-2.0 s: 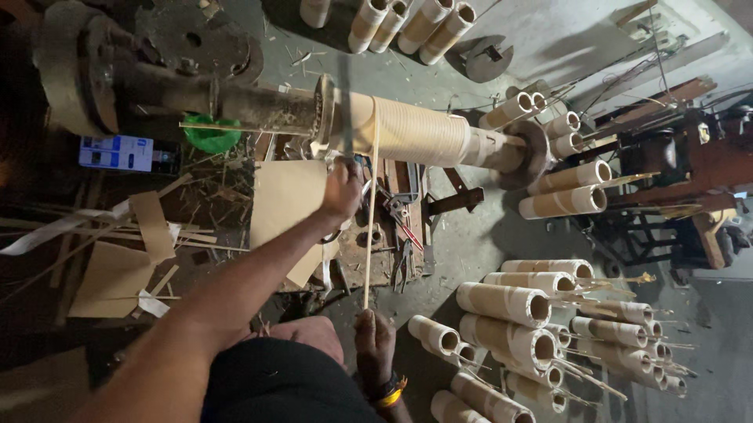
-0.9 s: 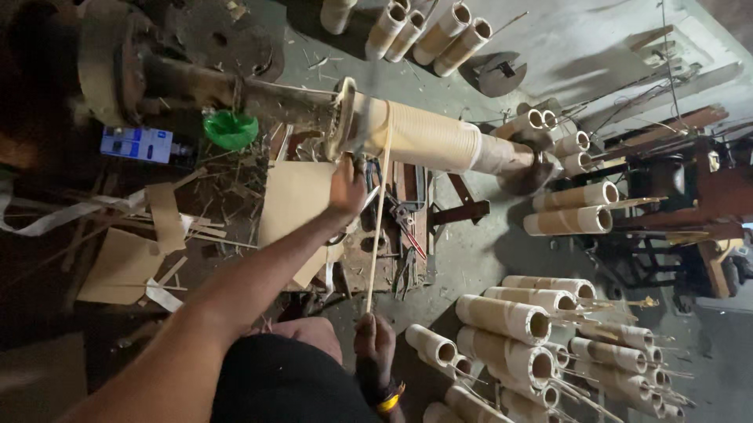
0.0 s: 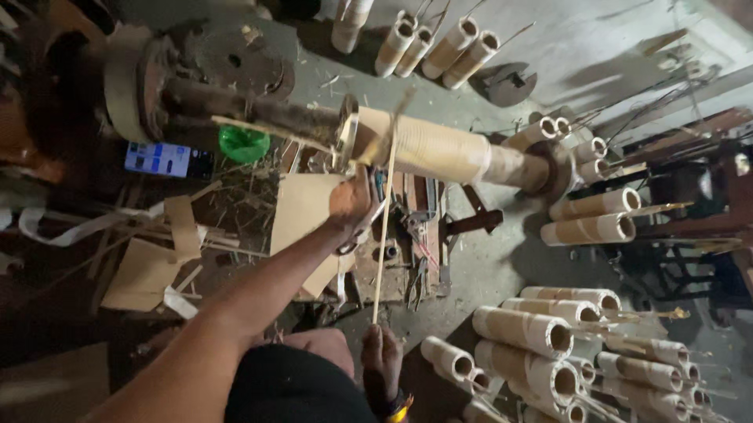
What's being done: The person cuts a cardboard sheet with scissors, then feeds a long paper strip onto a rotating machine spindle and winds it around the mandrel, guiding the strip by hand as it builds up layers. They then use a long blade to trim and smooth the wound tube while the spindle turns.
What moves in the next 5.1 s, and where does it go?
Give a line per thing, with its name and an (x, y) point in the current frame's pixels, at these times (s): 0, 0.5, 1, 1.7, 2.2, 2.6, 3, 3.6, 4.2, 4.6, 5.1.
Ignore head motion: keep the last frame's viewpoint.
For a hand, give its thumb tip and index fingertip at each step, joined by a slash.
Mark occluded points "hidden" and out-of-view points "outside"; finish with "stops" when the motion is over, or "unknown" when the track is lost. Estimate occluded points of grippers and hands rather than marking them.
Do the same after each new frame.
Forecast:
long metal blade: (387, 139) (370, 137) (369, 141) (376, 140) (386, 132) (376, 141) (384, 138) (372, 139) (381, 131) stops
left hand: (368, 181)/(361, 172) (370, 176)/(361, 169) (374, 180)/(365, 175) (372, 176)/(368, 182) (370, 173)/(363, 174) (368, 173)/(371, 195) (370, 180)/(362, 181) (367, 174)/(364, 179) (366, 177)/(363, 189) (365, 177)/(361, 182) (363, 178)/(359, 189)
right hand: (376, 331)/(366, 345) (376, 324)/(367, 336) (372, 328)/(365, 341) (372, 324)/(365, 338) (373, 320)/(364, 331) (370, 325)/(363, 337) (369, 326)/(361, 337) (370, 323)/(364, 335) (367, 322)/(360, 334) stops

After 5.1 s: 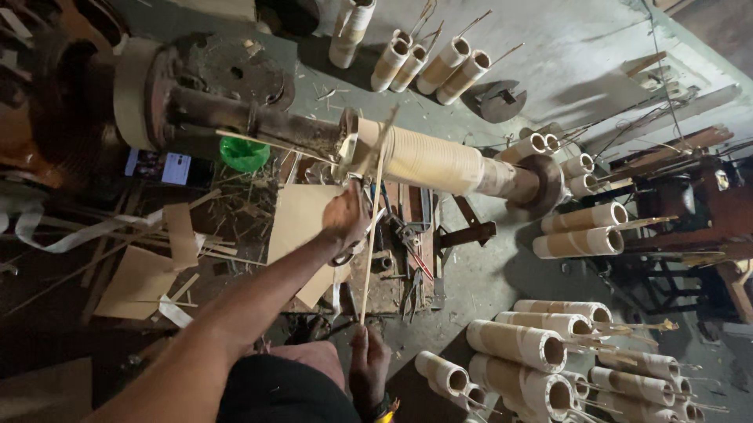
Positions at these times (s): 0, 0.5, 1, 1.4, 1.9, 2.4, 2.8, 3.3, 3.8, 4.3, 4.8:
long metal blade: (379, 146) (361, 150) (358, 146) (355, 144) (356, 150) (371, 151) (364, 156) (371, 149) (360, 146) (362, 144) (371, 150)
left hand: (360, 189)/(357, 200) (361, 195)/(354, 193) (361, 193)/(355, 193) (356, 189)/(356, 206) (356, 199)/(350, 196) (356, 202)/(349, 194) (351, 189)/(358, 213) (354, 204)/(346, 195) (352, 193)/(352, 209) (354, 202)/(344, 189) (353, 196)/(351, 202)

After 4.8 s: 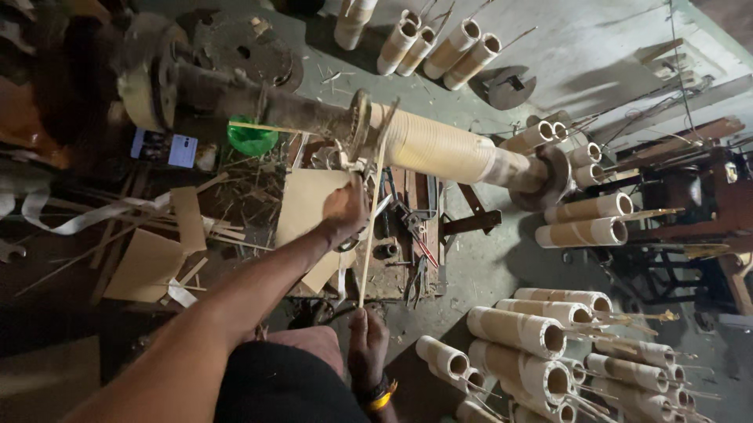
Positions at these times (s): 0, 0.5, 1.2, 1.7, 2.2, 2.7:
left hand: (362, 181)/(360, 187) (361, 174)/(366, 203) (361, 183)/(357, 198) (365, 190)/(355, 202) (354, 193)/(346, 194) (360, 186)/(359, 200)

